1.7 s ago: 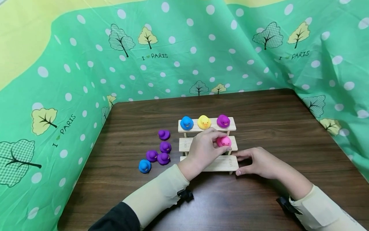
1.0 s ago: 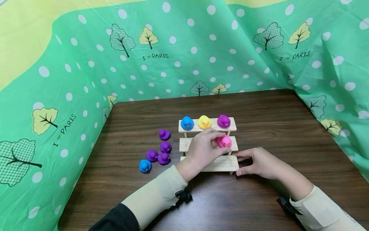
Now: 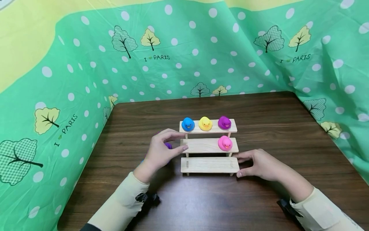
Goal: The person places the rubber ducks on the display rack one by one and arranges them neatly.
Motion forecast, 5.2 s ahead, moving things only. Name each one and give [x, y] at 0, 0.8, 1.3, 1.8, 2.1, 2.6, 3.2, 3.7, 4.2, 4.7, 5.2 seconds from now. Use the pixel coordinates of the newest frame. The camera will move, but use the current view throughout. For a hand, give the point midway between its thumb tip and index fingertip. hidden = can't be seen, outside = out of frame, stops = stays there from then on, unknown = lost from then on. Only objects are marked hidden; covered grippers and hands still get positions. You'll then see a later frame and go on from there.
purple rubber duck: [165, 136] [165, 136] [165, 136] [165, 135] [164, 134] [164, 134] [161, 133] [161, 133] [163, 135] [169, 138] [179, 140]
left hand: [191, 142] [162, 127] [165, 134] [169, 134] [168, 133] [168, 134] [165, 133] [164, 133] [167, 135] [174, 138] [184, 141]

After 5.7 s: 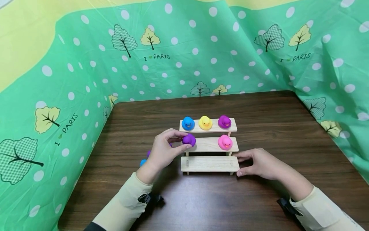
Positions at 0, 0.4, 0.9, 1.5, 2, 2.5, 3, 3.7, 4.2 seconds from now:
purple rubber duck: [189, 141] [194, 141] [200, 142] [206, 143] stops
left hand: [195, 142] [200, 141] [207, 142] [214, 143] [216, 145] [215, 145] [204, 145] [164, 150] [152, 160]

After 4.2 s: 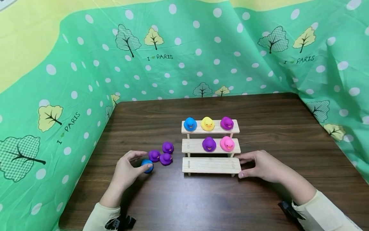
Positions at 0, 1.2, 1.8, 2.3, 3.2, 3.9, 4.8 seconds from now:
blue rubber duck: [147, 166] [147, 166] [146, 163] [149, 159] [166, 154] [181, 149] [189, 145]
left hand: [154, 160] [155, 168] [153, 164] [157, 160] [175, 156] [189, 150] [197, 146]

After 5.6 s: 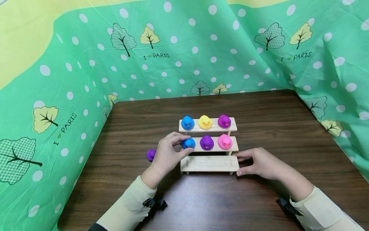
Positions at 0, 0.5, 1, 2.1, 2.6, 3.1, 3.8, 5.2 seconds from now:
purple rubber duck: [151, 155] [151, 155] hidden [151, 155] [151, 155] [153, 152] [164, 155] [194, 167]
left hand: [197, 144] [197, 144] [184, 145] [161, 155] [160, 154] [160, 151] [171, 154] [202, 167]

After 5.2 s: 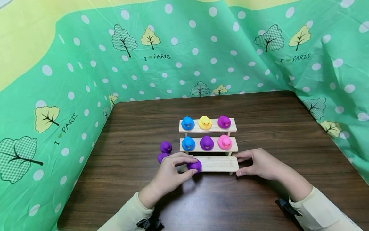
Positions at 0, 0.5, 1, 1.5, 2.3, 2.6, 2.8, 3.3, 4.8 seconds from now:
purple rubber duck: [195, 166] [206, 166] [216, 166] [224, 166] [228, 164] stops
left hand: [202, 167] [215, 167] [226, 167] [234, 166] [237, 165] [238, 165] [238, 165] [234, 165] [171, 151]

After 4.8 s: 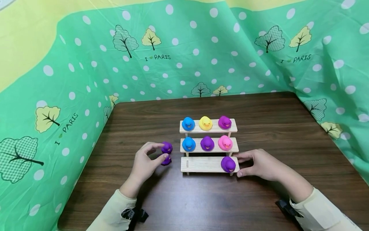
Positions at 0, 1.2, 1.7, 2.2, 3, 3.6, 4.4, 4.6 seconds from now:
purple rubber duck: [165, 160] [164, 158] [165, 158] [165, 157] [169, 156] [183, 162] [199, 165] [203, 164]
left hand: [171, 151] [173, 157] [173, 157] [173, 156] [178, 157] [189, 163] [207, 165] [211, 165]

